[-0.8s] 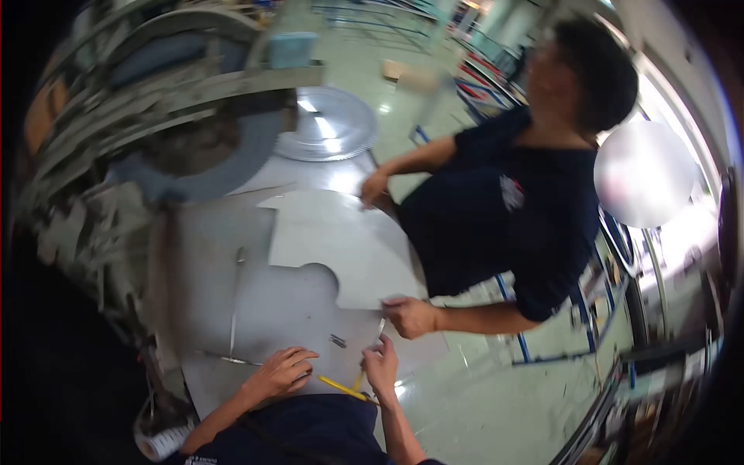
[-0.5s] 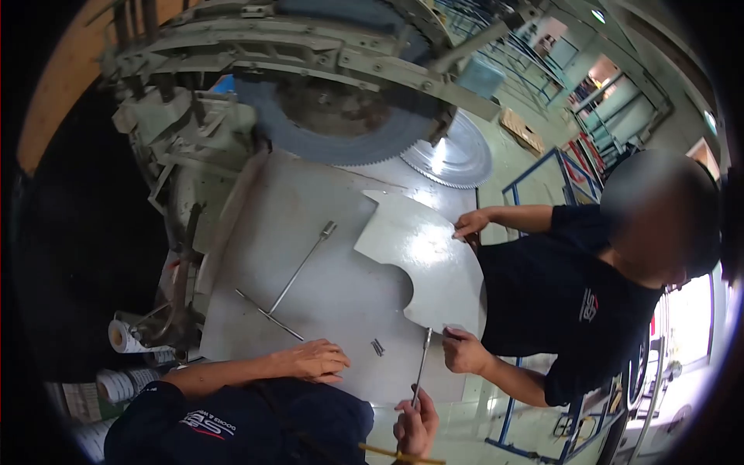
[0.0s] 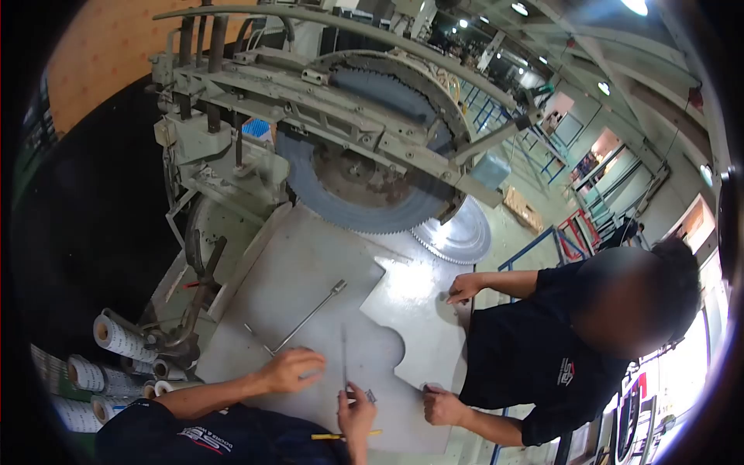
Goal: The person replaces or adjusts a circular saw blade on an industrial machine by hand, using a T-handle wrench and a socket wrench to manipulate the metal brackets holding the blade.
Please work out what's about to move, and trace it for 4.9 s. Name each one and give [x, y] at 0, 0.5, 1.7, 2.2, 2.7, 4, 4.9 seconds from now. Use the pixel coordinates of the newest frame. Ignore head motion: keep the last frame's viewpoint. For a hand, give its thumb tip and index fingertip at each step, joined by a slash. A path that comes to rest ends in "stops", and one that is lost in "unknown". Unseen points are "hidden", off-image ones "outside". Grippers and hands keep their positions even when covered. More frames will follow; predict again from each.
yellow T-handle wrench: [345, 384] [332, 374] stops
saw blade center nut: [355, 178] [350, 175] [343, 168] [341, 169] [343, 170] [353, 174] [353, 173]
left hand: [320, 374]/[321, 367] [355, 171]/[345, 175] [326, 137]/[328, 144] [329, 140]/[333, 146] [328, 140]/[333, 146] [347, 167]/[355, 177] [348, 171]/[355, 176]
right hand: [342, 393]/[349, 384] [367, 409]/[372, 404] [398, 416]/[403, 415] stops

